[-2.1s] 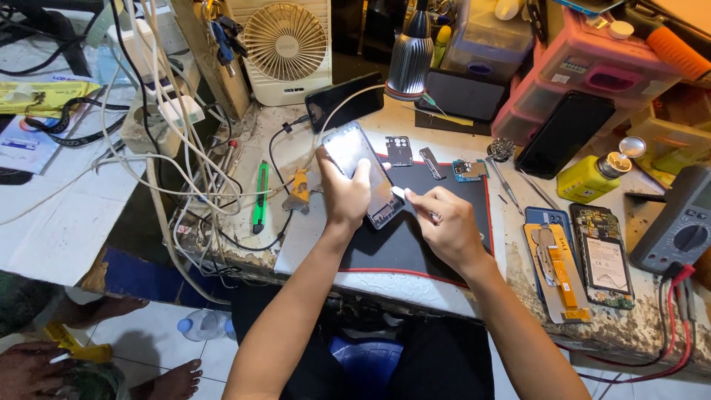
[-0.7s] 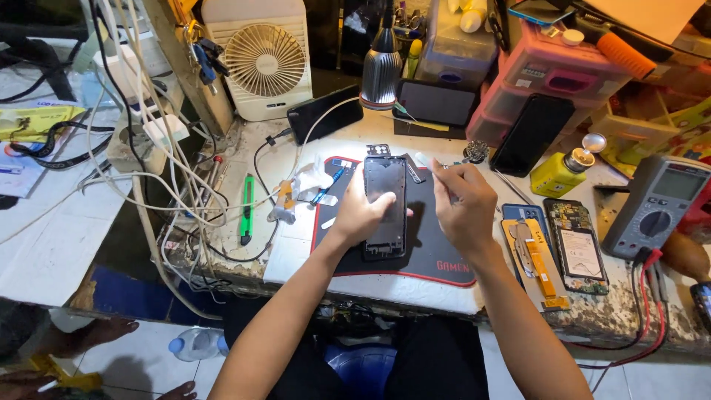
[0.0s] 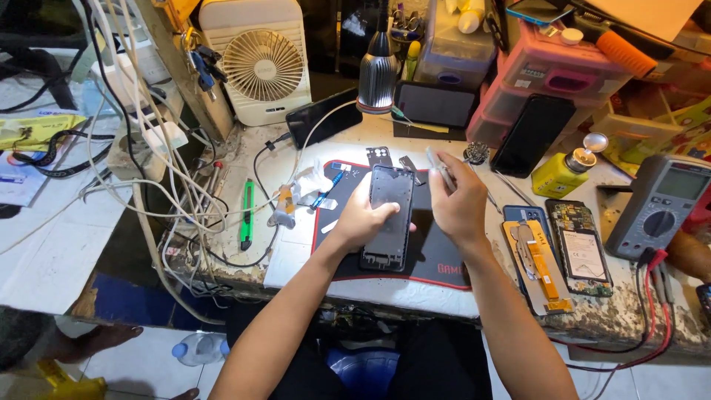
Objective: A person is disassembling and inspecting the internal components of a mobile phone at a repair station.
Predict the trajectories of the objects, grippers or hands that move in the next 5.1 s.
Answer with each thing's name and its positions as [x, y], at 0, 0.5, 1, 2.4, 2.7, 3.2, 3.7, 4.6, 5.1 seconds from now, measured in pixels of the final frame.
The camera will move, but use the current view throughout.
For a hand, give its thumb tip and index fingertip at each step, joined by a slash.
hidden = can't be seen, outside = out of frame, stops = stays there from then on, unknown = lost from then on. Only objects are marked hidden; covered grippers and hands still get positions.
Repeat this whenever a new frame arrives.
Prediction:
white toothbrush: [447, 178] [443, 193] [448, 198] [448, 201] [446, 201] [443, 202] [444, 198] [446, 200] [457, 191]
left hand: [413, 213]/[409, 185] [422, 224]/[418, 194] [414, 215]/[410, 184] [410, 214]/[404, 180] [403, 212]/[397, 178] [405, 210]/[399, 181] [405, 210]/[399, 180] [404, 213]/[401, 174] [424, 218]/[409, 178]
right hand: [433, 170]/[435, 154] [421, 183]/[416, 175] [424, 187]/[418, 177] [423, 187]/[417, 176] [422, 189]/[416, 172] [422, 187]/[416, 171] [424, 182]/[417, 169] [424, 182]/[421, 171] [453, 163]/[433, 175]

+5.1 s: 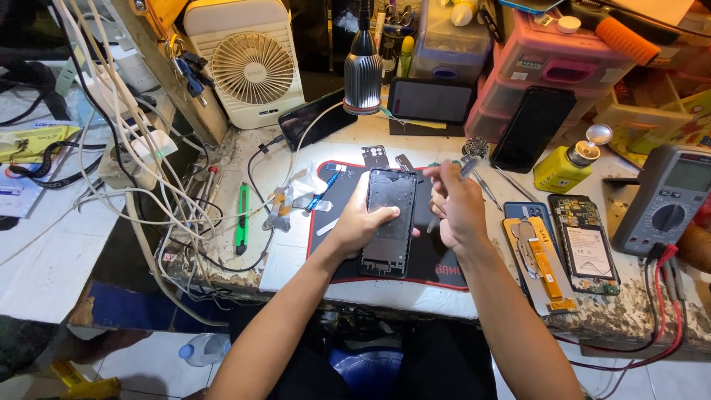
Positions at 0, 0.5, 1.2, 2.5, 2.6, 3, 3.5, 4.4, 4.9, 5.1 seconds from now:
black phone frame: [389, 222] [389, 222] [385, 215] [377, 226] [377, 225] [379, 230] [385, 248] [385, 243] stops
white toothbrush: [452, 189] [450, 187] [434, 180] [442, 179] [442, 181] [440, 170] [425, 189] [443, 175] [433, 177] [467, 162]
left hand: [416, 218]/[402, 177] [418, 219]/[406, 179] [405, 211]/[396, 172] [400, 223]/[394, 185] [400, 221]/[395, 186] [404, 225]/[401, 187] [413, 257]/[421, 218] [401, 235]/[406, 204] [407, 244]/[412, 210] [407, 241]/[415, 206]
right hand: [447, 160]/[427, 173] [439, 161]/[424, 171] [417, 171]/[413, 169] [434, 177]/[429, 184] [431, 177]/[430, 187] [439, 164]/[432, 148] [400, 192]/[399, 193] [425, 171]/[428, 182] [400, 189]/[412, 178] [450, 158]/[451, 145]

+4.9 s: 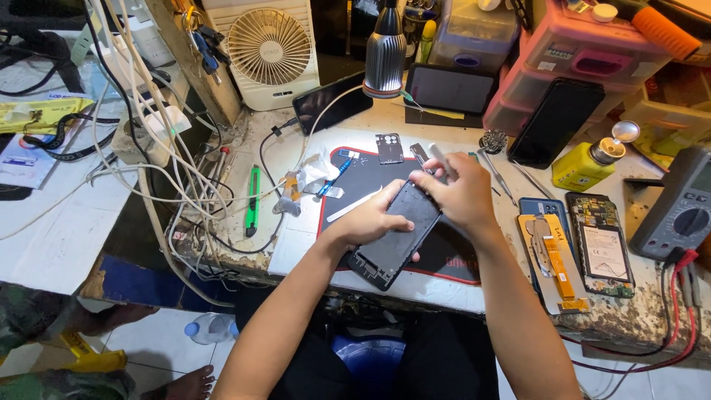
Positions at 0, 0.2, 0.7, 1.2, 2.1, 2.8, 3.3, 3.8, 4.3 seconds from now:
black phone frame: [398, 234] [396, 231] [391, 218] [392, 228] [386, 213] [386, 196] [361, 181] stops
white toothbrush: [449, 169] [485, 154] [449, 167] [425, 181] [457, 154] [390, 193] [361, 196] [365, 200] [368, 210]
left hand: [419, 235]/[426, 201] [420, 232]/[430, 197] [388, 169]/[411, 191] [398, 183]/[419, 213] [380, 169]/[410, 195] [369, 165]/[384, 168] [331, 160]/[328, 134] [335, 161]/[337, 125] [336, 160]/[336, 128]
right hand: [414, 179]/[427, 168] [468, 150]/[470, 136] [442, 158]/[442, 157] [417, 183]/[422, 181] [450, 149]/[455, 149] [383, 201]/[374, 180] [364, 202]/[349, 192] [371, 205]/[354, 199] [373, 216]/[356, 213]

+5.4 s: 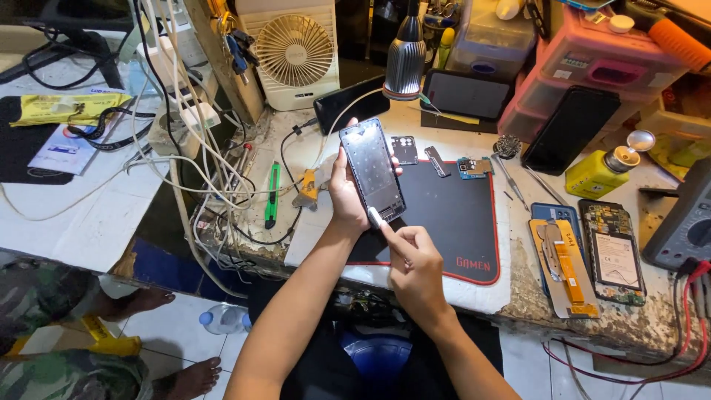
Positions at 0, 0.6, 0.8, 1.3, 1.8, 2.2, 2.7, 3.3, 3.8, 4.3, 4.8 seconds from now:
black phone frame: [372, 172] [360, 169] [365, 169] [357, 169] [365, 170] [351, 161] [360, 168] [350, 175] [361, 188] [371, 204] [391, 221]
white toothbrush: [391, 238] [408, 242] [394, 242] [388, 244] [380, 231] [389, 244] [396, 251] [436, 223] [475, 217] [432, 243] [429, 233]
left hand: [338, 147]/[359, 122] [320, 147]/[339, 121] [326, 150]/[349, 126] [319, 146]/[338, 121] [325, 151]/[357, 134] [308, 138]/[337, 117] [321, 147]/[331, 115] [303, 166]/[320, 151] [326, 168]/[348, 150] [395, 209]/[333, 170] [401, 230]/[358, 192]
right hand: [394, 240]/[382, 225] [413, 255]/[396, 234] [402, 248]/[384, 230] [394, 249]/[375, 235] [386, 233]/[369, 217] [395, 246]/[376, 234] [405, 251]/[387, 240] [445, 231]/[427, 215] [477, 223]/[464, 207] [436, 249]/[423, 231] [433, 241]/[418, 224]

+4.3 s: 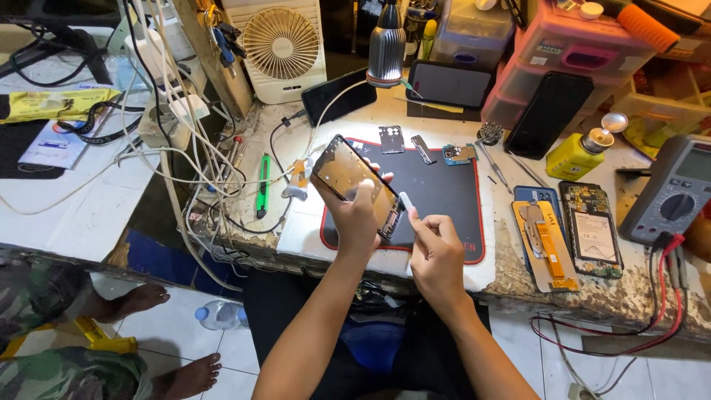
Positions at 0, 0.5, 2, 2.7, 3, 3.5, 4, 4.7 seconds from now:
black phone frame: [358, 187] [377, 202] [391, 228] [389, 208] [382, 198] [380, 195] stops
white toothbrush: [418, 223] [414, 213] [418, 194] [418, 159] [413, 154] [411, 150] [413, 154] [434, 201]
left hand: [381, 191]/[319, 156] [387, 211]/[345, 177] [401, 223]/[391, 195] [409, 200]/[401, 177] [399, 193]/[399, 181] [393, 192]/[396, 175] [395, 195]/[389, 169] [385, 191]/[380, 167]
right hand: [422, 229]/[409, 212] [419, 222]/[404, 205] [420, 205]/[406, 191] [403, 163]/[397, 158] [393, 153]/[389, 152] [394, 152]/[388, 148] [391, 154]/[394, 150] [419, 204]/[415, 212]

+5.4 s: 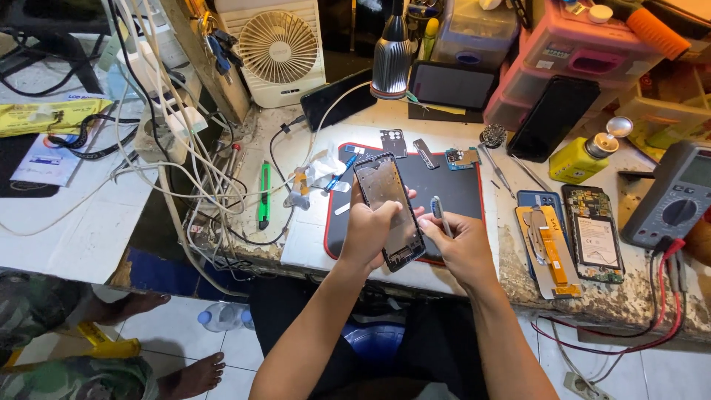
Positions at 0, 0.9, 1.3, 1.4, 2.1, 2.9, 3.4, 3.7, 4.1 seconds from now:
black phone frame: [389, 211] [393, 216] [395, 218] [396, 218] [401, 222] [411, 228] [416, 232] [393, 212] [391, 207]
white toothbrush: [443, 220] [435, 228] [442, 224] [445, 224] [442, 217] [450, 205] [462, 206] [455, 227] [461, 240]
left hand: [399, 208]/[373, 169] [405, 213]/[397, 175] [409, 215]/[404, 181] [408, 217]/[402, 184] [410, 221]/[401, 180] [418, 230]/[418, 196] [423, 230]/[422, 204] [406, 210]/[399, 178] [406, 204]/[393, 166]
right hand: [417, 221]/[413, 223] [421, 227]/[415, 230] [423, 226]/[421, 238] [420, 226]/[416, 233] [421, 213]/[427, 243] [432, 190]/[429, 238] [438, 191]/[441, 231] [424, 221]/[437, 243] [426, 239]/[426, 235]

